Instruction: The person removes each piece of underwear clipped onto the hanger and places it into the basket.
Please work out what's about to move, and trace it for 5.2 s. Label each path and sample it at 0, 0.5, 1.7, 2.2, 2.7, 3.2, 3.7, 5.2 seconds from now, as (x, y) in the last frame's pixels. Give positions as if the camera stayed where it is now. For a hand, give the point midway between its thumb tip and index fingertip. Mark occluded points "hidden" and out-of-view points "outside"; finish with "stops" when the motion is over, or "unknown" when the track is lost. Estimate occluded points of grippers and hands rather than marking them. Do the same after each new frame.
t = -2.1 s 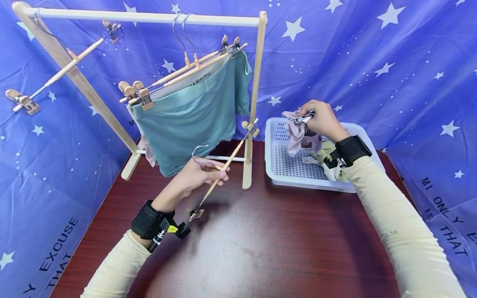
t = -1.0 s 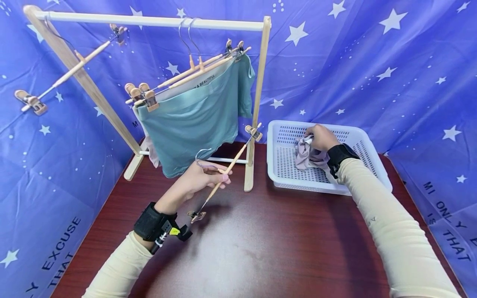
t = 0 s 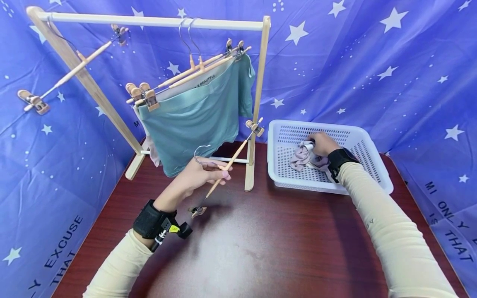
wooden clip hanger: (226, 169) (225, 167) (219, 158) (208, 145) (185, 118) (141, 83) (109, 78) (112, 60)
left hand: (235, 172) (235, 168) (229, 159) (219, 147) (199, 119) (154, 86) (126, 84) (122, 62)
right hand: (319, 146) (317, 146) (266, 99) (260, 97) stops

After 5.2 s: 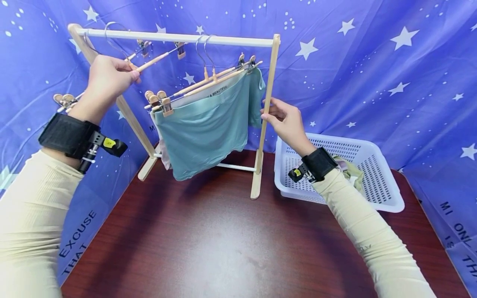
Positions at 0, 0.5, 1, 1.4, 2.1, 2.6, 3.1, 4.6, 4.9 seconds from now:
wooden clip hanger: (136, 70) (133, 69) (131, 73) (127, 72) stops
left hand: (145, 72) (142, 70) (140, 74) (134, 72) (130, 70) (130, 73) (123, 64) (195, 60) (213, 71)

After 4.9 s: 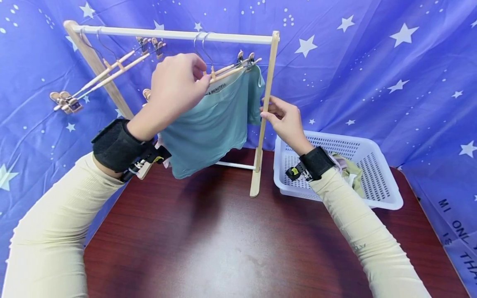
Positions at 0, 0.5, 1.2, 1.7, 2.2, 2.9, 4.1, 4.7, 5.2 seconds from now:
wooden clip hanger: (213, 79) (214, 79) (214, 79) (214, 79) (215, 79) (215, 79) (210, 71) (192, 73) (181, 85)
teal underwear: (208, 126) (209, 126) (209, 126) (211, 125) (212, 124) (212, 123) (207, 120) (194, 126) (187, 134)
left hand: (211, 69) (218, 73) (214, 82) (220, 81) (222, 81) (225, 81) (219, 72) (201, 75) (193, 87)

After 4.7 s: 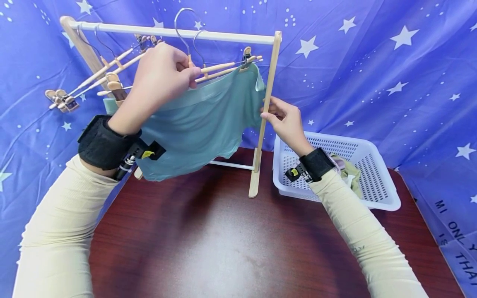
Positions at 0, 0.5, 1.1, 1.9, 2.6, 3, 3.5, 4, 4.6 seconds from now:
wooden clip hanger: (192, 72) (182, 84) (194, 109) (219, 140) (217, 145) (215, 150) (220, 153) (237, 169) (240, 170)
teal underwear: (194, 126) (186, 135) (194, 153) (217, 172) (216, 175) (214, 180) (220, 184) (238, 206) (239, 203)
left hand: (203, 74) (194, 87) (206, 111) (228, 143) (226, 148) (225, 152) (230, 157) (245, 172) (248, 173)

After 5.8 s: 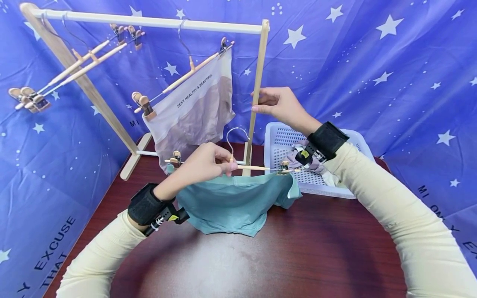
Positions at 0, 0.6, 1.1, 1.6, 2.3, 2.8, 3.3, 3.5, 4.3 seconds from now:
right hand: (257, 102) (277, 99) (288, 135) (289, 161) (289, 166) stops

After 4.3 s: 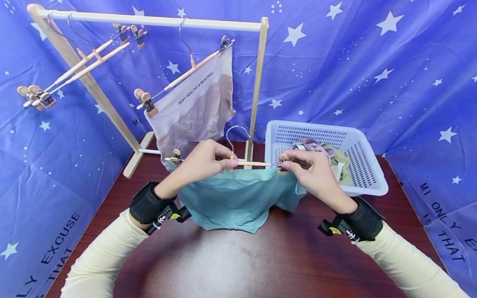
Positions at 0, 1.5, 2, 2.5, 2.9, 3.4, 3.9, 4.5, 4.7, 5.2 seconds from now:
wooden clip hanger: (233, 163) (235, 164) (236, 165) (239, 171) (241, 176) (247, 185) (252, 181) (250, 160) stops
teal underwear: (235, 196) (219, 205) (219, 205) (220, 206) (222, 207) (224, 211) (226, 219) (226, 217) (227, 217) (223, 221)
left hand: (242, 165) (243, 166) (244, 168) (246, 175) (248, 181) (255, 189) (263, 185) (262, 162) stops
right hand: (287, 162) (289, 164) (290, 163) (293, 159) (292, 157) (287, 151) (280, 139) (280, 134) (265, 150) (234, 202)

